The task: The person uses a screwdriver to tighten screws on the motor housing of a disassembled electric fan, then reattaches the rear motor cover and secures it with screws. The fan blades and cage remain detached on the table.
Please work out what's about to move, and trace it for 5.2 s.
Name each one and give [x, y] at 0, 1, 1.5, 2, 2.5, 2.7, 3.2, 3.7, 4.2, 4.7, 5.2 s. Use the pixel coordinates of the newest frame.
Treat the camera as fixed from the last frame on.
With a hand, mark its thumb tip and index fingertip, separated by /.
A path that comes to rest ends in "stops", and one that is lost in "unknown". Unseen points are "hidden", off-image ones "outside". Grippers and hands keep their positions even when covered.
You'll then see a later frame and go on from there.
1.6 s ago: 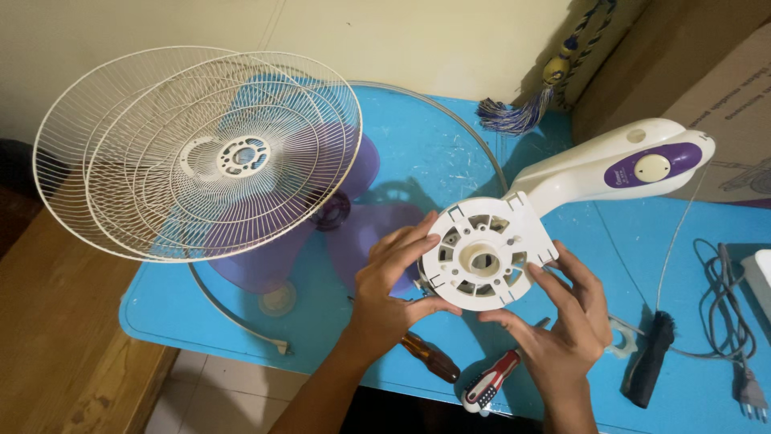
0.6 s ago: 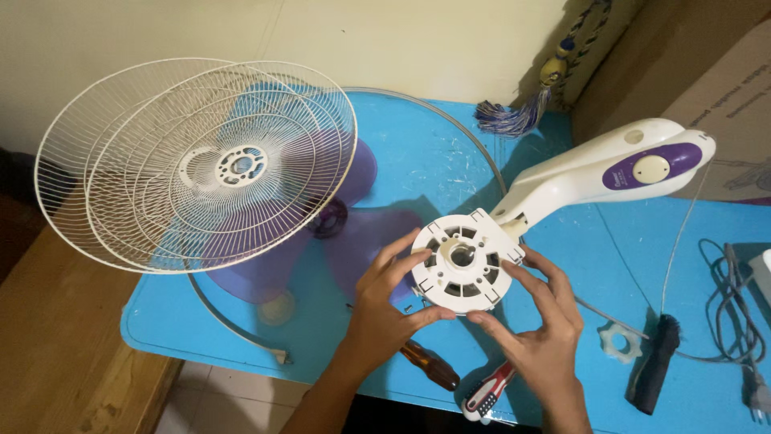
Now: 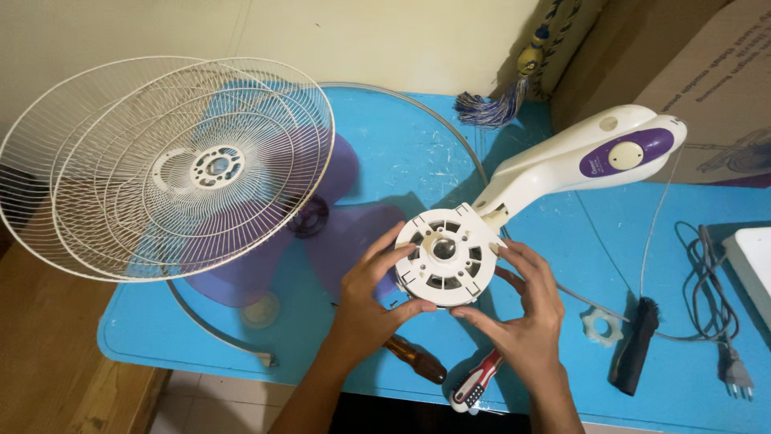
white and purple fan body with motor: [545, 171] [540, 173] [537, 174] [529, 179] [529, 179] [526, 176] [523, 176] [523, 176] [523, 173] stops
left hand: [434, 310]/[413, 246] [437, 329]/[425, 252] [424, 320]/[417, 254] [426, 316]/[399, 222] [429, 318]/[414, 233] [431, 311]/[414, 233] [430, 304]/[414, 235] [431, 305]/[411, 233] [432, 309]/[399, 219] [429, 316]/[409, 229] [443, 330]/[403, 241]
right hand: [453, 309]/[499, 245] [461, 320]/[479, 250] [428, 331]/[467, 253] [419, 311]/[459, 247] [423, 312]/[460, 252] [420, 313]/[455, 252] [425, 315]/[454, 257] [420, 318]/[455, 259] [413, 309]/[458, 261] [415, 315]/[455, 260] [437, 324]/[488, 225]

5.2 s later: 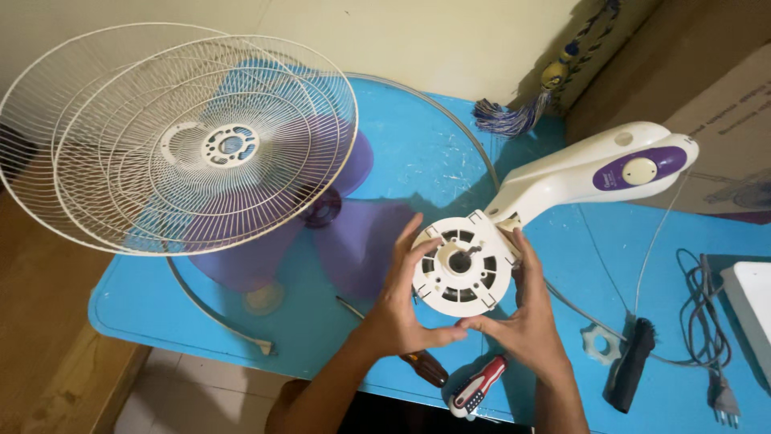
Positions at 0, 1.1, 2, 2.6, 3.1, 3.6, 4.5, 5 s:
white round motor cover plate: [461, 265] [459, 266] [460, 267] [460, 265] [458, 264] [456, 261] [450, 252] [450, 253]
white and purple fan body with motor: [558, 177] [567, 179] [570, 180] [574, 183] [574, 187] stops
left hand: [464, 331]/[434, 238] [486, 311]/[453, 244] [481, 308]/[452, 241] [482, 315]/[455, 241] [480, 313]/[456, 239] [474, 309]/[458, 236] [496, 296]/[506, 249] [493, 295]/[503, 252]
right hand: [458, 325]/[517, 230] [485, 311]/[509, 241] [485, 304]/[508, 240] [482, 303]/[506, 242] [482, 298]/[510, 241] [498, 288]/[508, 250] [498, 269]/[497, 250] [499, 271]/[499, 249]

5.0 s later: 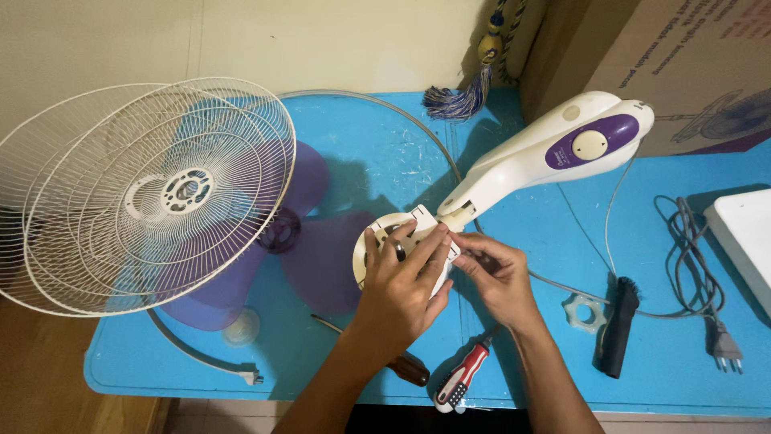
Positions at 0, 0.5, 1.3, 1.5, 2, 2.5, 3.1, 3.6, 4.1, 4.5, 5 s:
white round motor cover plate: [401, 251] [400, 252] [410, 253] [410, 256] [405, 257] [421, 276] [419, 286] [411, 283] [415, 284] [422, 283] [426, 284]
white and purple fan body with motor: [511, 163] [507, 164] [510, 165] [508, 165] [497, 168] [481, 189] [491, 188] [493, 187] [497, 186] [503, 186] [507, 187]
left hand: [445, 285]/[444, 241] [446, 279]/[443, 240] [455, 298]/[445, 252] [405, 301]/[359, 264] [408, 293]/[360, 236] [407, 295]/[387, 237] [405, 279]/[401, 253] [413, 283]/[408, 270] [413, 283]/[408, 268] [442, 286]/[432, 259] [445, 283]/[439, 261]
right hand: [457, 259]/[453, 237] [458, 262]/[453, 237] [462, 265]/[462, 236] [445, 280]/[455, 227] [436, 280]/[449, 232] [434, 300]/[457, 238] [453, 293]/[459, 260] [417, 283]/[415, 256] [422, 288]/[423, 257] [457, 285]/[458, 256] [461, 278]/[455, 254]

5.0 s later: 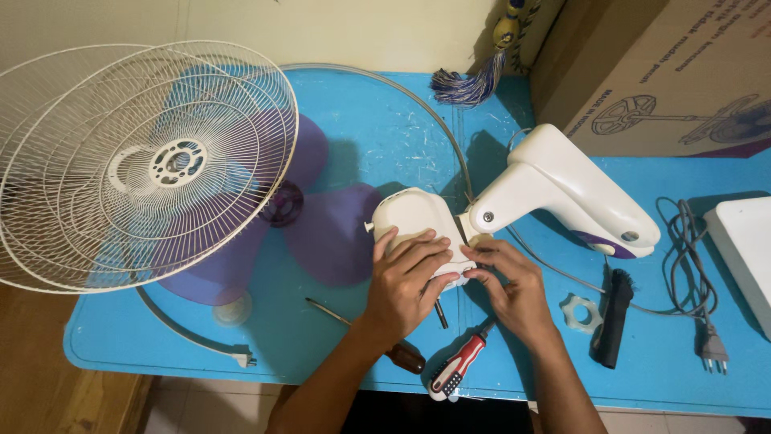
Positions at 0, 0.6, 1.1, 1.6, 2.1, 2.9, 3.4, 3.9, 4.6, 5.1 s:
white round motor cover plate: [434, 278] [431, 282] [430, 280] [429, 284] [432, 284] [440, 293] [435, 287] [437, 289] [434, 281] [434, 281]
white and purple fan body with motor: [526, 181] [525, 181] [523, 182] [524, 187] [529, 184] [543, 192] [537, 188] stops
screwdriver with stars-and-stripes handle: [465, 357] [465, 357] [465, 357] [465, 357] [467, 352] [525, 330] [537, 322] [508, 318] [517, 326] [517, 326]
left hand: [454, 279]/[449, 256] [423, 297]/[376, 209] [423, 291]/[379, 210] [425, 290]/[379, 212] [423, 288]/[402, 238] [403, 252]/[410, 229] [449, 208]/[454, 192] [434, 275]/[435, 237] [421, 304]/[424, 254] [424, 306]/[423, 255]
right hand: [470, 273]/[465, 248] [457, 281]/[461, 244] [461, 277]/[461, 245] [501, 283]/[514, 268] [458, 348]/[473, 335] [529, 323]/[545, 318] [523, 325]/[538, 295] [500, 322]/[509, 292] [430, 309]/[442, 289] [431, 320]/[446, 292]

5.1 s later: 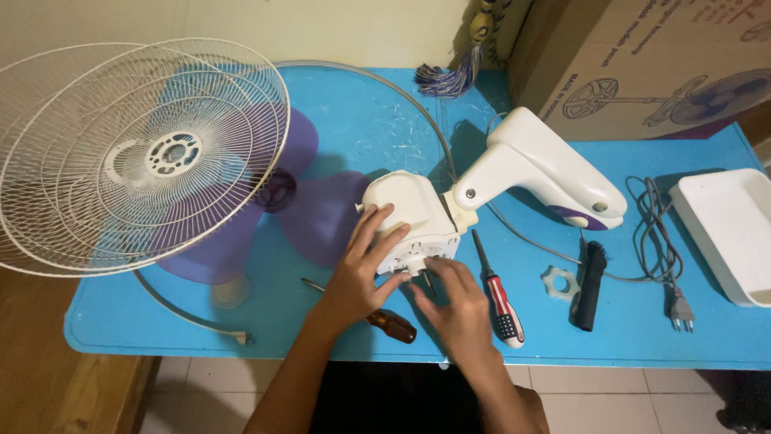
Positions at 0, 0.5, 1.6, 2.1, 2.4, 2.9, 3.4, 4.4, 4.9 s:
white round motor cover plate: [417, 253] [415, 254] [430, 236] hidden hidden hidden hidden hidden hidden
white and purple fan body with motor: [506, 162] [504, 161] [539, 141] [512, 161] [492, 170] [480, 206] [472, 211] [481, 194] [486, 196]
screwdriver with stars-and-stripes handle: [499, 295] [499, 295] [499, 295] [499, 295] [499, 295] [499, 295] [499, 295] [511, 305] [520, 312]
left hand: [408, 277]/[406, 228] [398, 280]/[374, 217] [387, 272]/[370, 225] [383, 273]/[378, 246] [379, 256]/[375, 230] [413, 244]/[398, 194] [453, 275]/[410, 201] [483, 257]/[440, 186] [493, 271]/[411, 181]
right hand: [415, 290]/[428, 262] [504, 212]/[500, 203] [502, 172]/[508, 157] [467, 197]/[475, 181] [460, 205]/[464, 187] [445, 213]/[447, 194] [439, 213]/[438, 193] [497, 314]/[515, 292] [518, 329]/[528, 299]

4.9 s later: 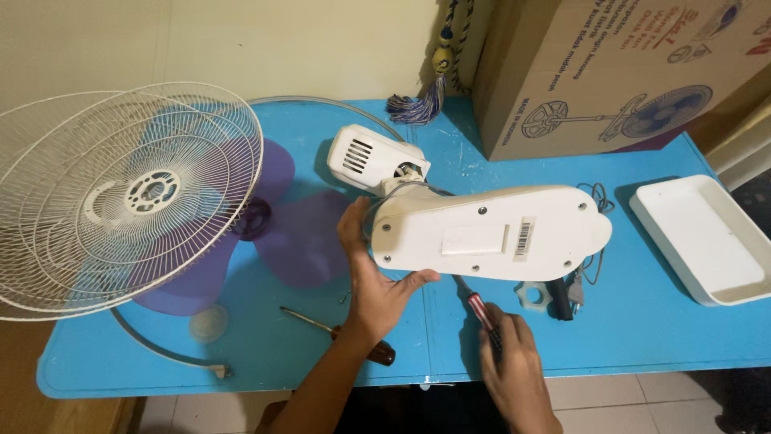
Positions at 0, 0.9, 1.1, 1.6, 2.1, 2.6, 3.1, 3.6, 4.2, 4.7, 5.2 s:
white and purple fan body with motor: [428, 207] [419, 185] [427, 193] [441, 198] [442, 198] [445, 196] [448, 197] [447, 199] [442, 199] [444, 198] [452, 198]
screwdriver with stars-and-stripes handle: [483, 317] [544, 341] [549, 348] [587, 385] [571, 362] [564, 362] [552, 363] [542, 361] [537, 351] [529, 345] [516, 345]
left hand: [441, 274]/[360, 199] [445, 249]/[407, 176] [460, 257]/[423, 188] [473, 264]/[436, 196] [468, 274]/[440, 206] [471, 271]/[443, 206] [475, 276]/[445, 213] stops
right hand: [483, 334]/[490, 304] [565, 351]/[559, 341] [569, 365]/[568, 349] [596, 370]/[594, 360] [581, 390]/[578, 365] [604, 366]/[581, 375] [603, 363]/[586, 370] [576, 367]/[565, 371] [547, 360]/[557, 348] [542, 377]/[553, 354] [530, 379]/[553, 347]

